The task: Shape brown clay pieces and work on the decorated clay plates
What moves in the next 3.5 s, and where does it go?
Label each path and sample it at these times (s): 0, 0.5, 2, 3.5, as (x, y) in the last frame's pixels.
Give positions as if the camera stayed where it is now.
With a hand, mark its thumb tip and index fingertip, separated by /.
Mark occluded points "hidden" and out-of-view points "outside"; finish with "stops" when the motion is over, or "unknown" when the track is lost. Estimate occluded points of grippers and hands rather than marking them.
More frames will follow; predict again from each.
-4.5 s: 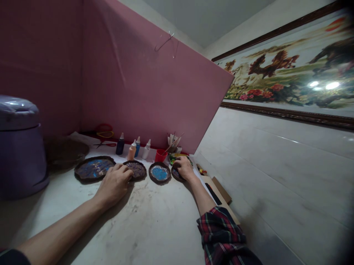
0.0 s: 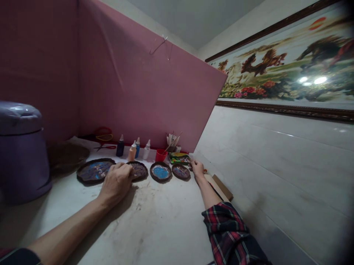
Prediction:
left hand: (131, 173)/(131, 177) (136, 173)/(131, 178) (136, 174)/(132, 179) (139, 175)/(135, 180)
right hand: (190, 160)/(189, 160) (189, 166)/(190, 167) (190, 177)/(187, 175) (195, 176)/(190, 175)

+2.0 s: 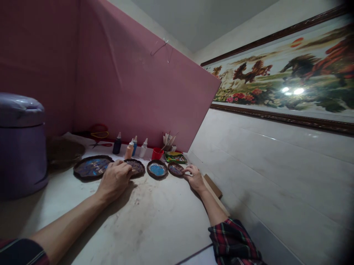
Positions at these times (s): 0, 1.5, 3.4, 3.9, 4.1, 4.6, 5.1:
clear plastic bag of brown clay: (65, 152) (65, 152) (65, 152) (92, 147) (102, 145) (125, 140) (131, 210)
right hand: (184, 175)/(182, 173) (189, 174)/(185, 172) (58, 167)/(52, 147) unknown

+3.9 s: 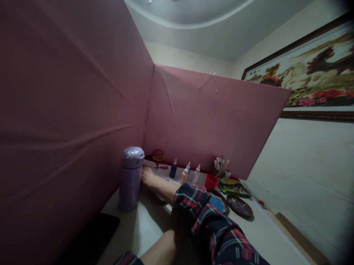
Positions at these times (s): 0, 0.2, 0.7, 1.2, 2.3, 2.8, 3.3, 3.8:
clear plastic bag of brown clay: (161, 174) (168, 173) (186, 169) (204, 253) outside outside (223, 258) (223, 249)

